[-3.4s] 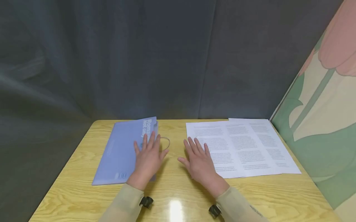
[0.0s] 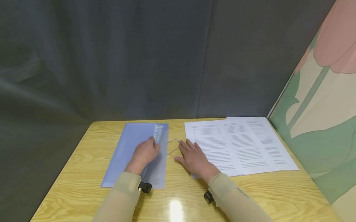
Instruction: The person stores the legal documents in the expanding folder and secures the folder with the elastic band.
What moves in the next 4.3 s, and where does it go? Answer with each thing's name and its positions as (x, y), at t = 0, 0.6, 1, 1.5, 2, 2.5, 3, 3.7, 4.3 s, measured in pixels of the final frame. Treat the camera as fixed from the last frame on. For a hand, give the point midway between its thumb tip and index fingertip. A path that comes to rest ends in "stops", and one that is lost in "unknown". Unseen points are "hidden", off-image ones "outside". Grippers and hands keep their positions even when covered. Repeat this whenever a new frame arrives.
blue expanding folder: (139, 154) (139, 154) (142, 153) (144, 153) (148, 152) (152, 152) stops
left hand: (160, 147) (150, 143) (149, 141) (148, 140) (149, 139) (155, 139) stops
right hand: (181, 151) (181, 151) (182, 149) (192, 144) (209, 139) (224, 141) (230, 141) (231, 143) (230, 145)

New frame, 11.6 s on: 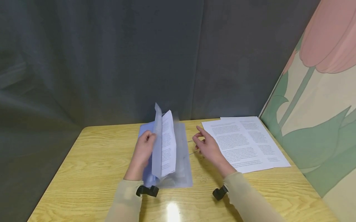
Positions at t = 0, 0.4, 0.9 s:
right hand: (199, 131) (215, 131) (235, 130)

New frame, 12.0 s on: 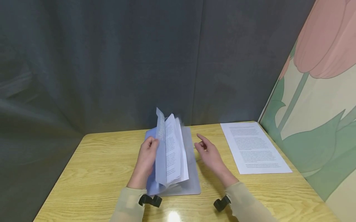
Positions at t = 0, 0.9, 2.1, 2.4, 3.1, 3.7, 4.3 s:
right hand: (201, 139) (223, 135) (259, 136) (266, 138) (270, 142) (270, 146) (269, 146)

